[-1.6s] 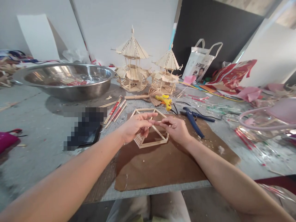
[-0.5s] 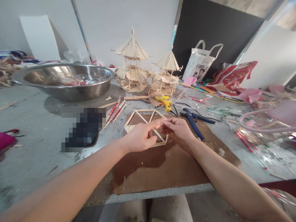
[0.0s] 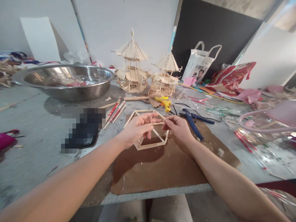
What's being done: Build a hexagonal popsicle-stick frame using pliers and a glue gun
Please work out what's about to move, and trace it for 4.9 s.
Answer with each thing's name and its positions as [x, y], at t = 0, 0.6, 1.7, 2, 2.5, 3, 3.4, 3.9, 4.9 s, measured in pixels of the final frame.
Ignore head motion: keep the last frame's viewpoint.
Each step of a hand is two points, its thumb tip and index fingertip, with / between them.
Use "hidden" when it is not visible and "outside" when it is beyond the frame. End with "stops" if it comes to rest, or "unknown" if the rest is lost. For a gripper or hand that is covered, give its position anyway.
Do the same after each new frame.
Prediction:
short wooden stick: [158, 124] [157, 124] [181, 126] stops
plain wooden stick: [119, 113] [119, 113] [121, 111] [121, 111] [127, 113] [125, 112] [120, 110] [154, 136] [154, 147]
left hand: [154, 128]/[159, 116] [155, 131]/[160, 120] [124, 113]/[125, 112] [118, 116]/[118, 116] [125, 115]/[120, 117] [120, 118]/[121, 117] [121, 119]/[120, 120] [149, 141]/[153, 138] [150, 149]/[152, 150]
right hand: [165, 120]/[165, 122] [163, 127]/[157, 127] [188, 110]/[184, 112] [182, 114]/[181, 118] [160, 137]/[160, 138] [162, 133]/[162, 134] [180, 115]/[178, 117] [164, 132]/[162, 131] [167, 144]/[165, 146]

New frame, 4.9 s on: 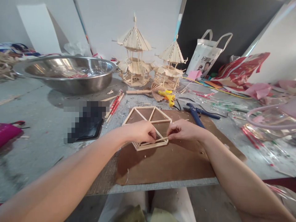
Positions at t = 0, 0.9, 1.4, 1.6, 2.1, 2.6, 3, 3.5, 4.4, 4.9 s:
blue cutting pliers: [195, 113] [195, 113] [195, 113] [195, 113] [195, 113] [195, 113] [195, 113] [195, 113] [210, 89] [187, 97]
plain wooden stick: [157, 141] [156, 142] [157, 142] [157, 141] [161, 133] [162, 127] [161, 119] [158, 111] [155, 101] [156, 104]
left hand: [153, 143]/[155, 144] [152, 143]/[153, 146] [152, 144]/[153, 146] [152, 143]/[153, 146] [161, 134]/[157, 136] [161, 128]/[157, 133] [156, 121]/[153, 127] [155, 114]/[152, 122] [152, 108]/[152, 114] [156, 109]/[157, 116]
right hand: [170, 138]/[168, 140] [168, 141]/[166, 142] [168, 141]/[167, 143] [168, 141]/[167, 143] [167, 134]/[167, 135] [166, 130]/[166, 129] [174, 117]/[170, 117] unknown

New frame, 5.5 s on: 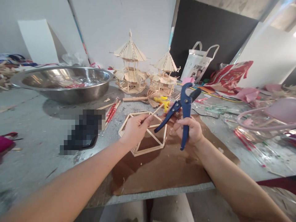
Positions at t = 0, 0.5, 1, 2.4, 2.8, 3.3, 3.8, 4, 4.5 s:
blue cutting pliers: [184, 106] [167, 116] [161, 122] [162, 122] [162, 121] [163, 123] [163, 126] [163, 126] [162, 123]
plain wooden stick: [155, 112] [155, 110] [159, 117] [160, 117] [160, 117] [161, 118] [163, 121] [163, 120] [160, 117]
left hand: [153, 118]/[153, 123] [151, 118]/[150, 125] [155, 124]/[158, 127] [154, 123]/[152, 133] [157, 123]/[160, 127] [160, 125]/[156, 132] [158, 129]/[156, 137] [159, 129]/[156, 136] [159, 124]/[159, 130]
right hand: [179, 120]/[169, 115] [171, 128]/[168, 113] [168, 134]/[162, 118] [166, 132]/[163, 123] [165, 131]/[162, 119] [166, 132]/[162, 120] [167, 134]/[162, 124] stops

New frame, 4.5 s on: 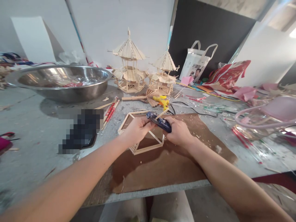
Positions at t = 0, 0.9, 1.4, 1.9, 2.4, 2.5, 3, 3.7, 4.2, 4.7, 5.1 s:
blue cutting pliers: [160, 122] [162, 124] [162, 128] [161, 122] [164, 123] [165, 124] [184, 108] [188, 120] stops
plain wooden stick: [159, 116] [163, 120] [163, 122] [160, 115] [166, 120] [167, 120] [159, 118] [156, 124] stops
left hand: [158, 123]/[158, 129] [158, 129]/[157, 134] [156, 133]/[155, 140] [158, 125]/[155, 132] [162, 130]/[161, 137] [162, 130]/[161, 138] [156, 123]/[156, 130] [153, 128]/[152, 128] [153, 129]/[153, 129] [156, 128]/[152, 132] [154, 127]/[157, 124]
right hand: [166, 131]/[163, 123] [166, 133]/[160, 121] [166, 135]/[160, 126] [167, 132]/[162, 123] [168, 132]/[160, 117] [168, 133]/[159, 116] [181, 113]/[188, 105] [158, 126]/[156, 126] [158, 128]/[159, 131] [160, 127]/[162, 133] [175, 118]/[173, 118]

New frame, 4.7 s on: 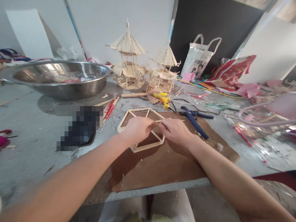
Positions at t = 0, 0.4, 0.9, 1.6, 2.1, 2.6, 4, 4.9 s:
plain wooden stick: [158, 122] [157, 122] [156, 129] [149, 141] [149, 141] [148, 142] stops
left hand: [156, 125]/[152, 130] [154, 125]/[157, 122] [155, 131]/[152, 132] [147, 143]/[146, 144] [146, 143]/[146, 144] [145, 143]/[146, 145] stops
right hand: [161, 125]/[163, 131] [176, 115]/[173, 115] [161, 126]/[160, 129] [158, 139]/[155, 141] [161, 138]/[155, 142] [166, 131]/[160, 134] [166, 139]/[154, 144] [166, 127]/[161, 129]

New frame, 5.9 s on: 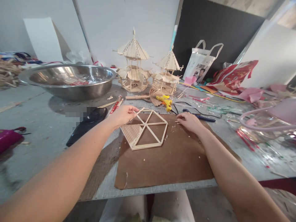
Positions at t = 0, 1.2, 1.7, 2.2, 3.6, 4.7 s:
plain wooden stick: [138, 112] [119, 103] [110, 105] stops
chopsticks in red wrapper: [115, 106] [115, 106] [115, 106] [121, 112] [123, 110] [168, 115]
left hand: [137, 115]/[139, 113] [117, 105]/[120, 104] [106, 108]/[106, 109] [110, 112]/[114, 111] [127, 110]/[119, 113] [157, 121]/[152, 128]
right hand: [179, 119]/[177, 118] [179, 116]/[179, 120] [177, 119]/[175, 119] [174, 120]/[172, 120] [173, 121]/[171, 121] [189, 102]/[185, 105]

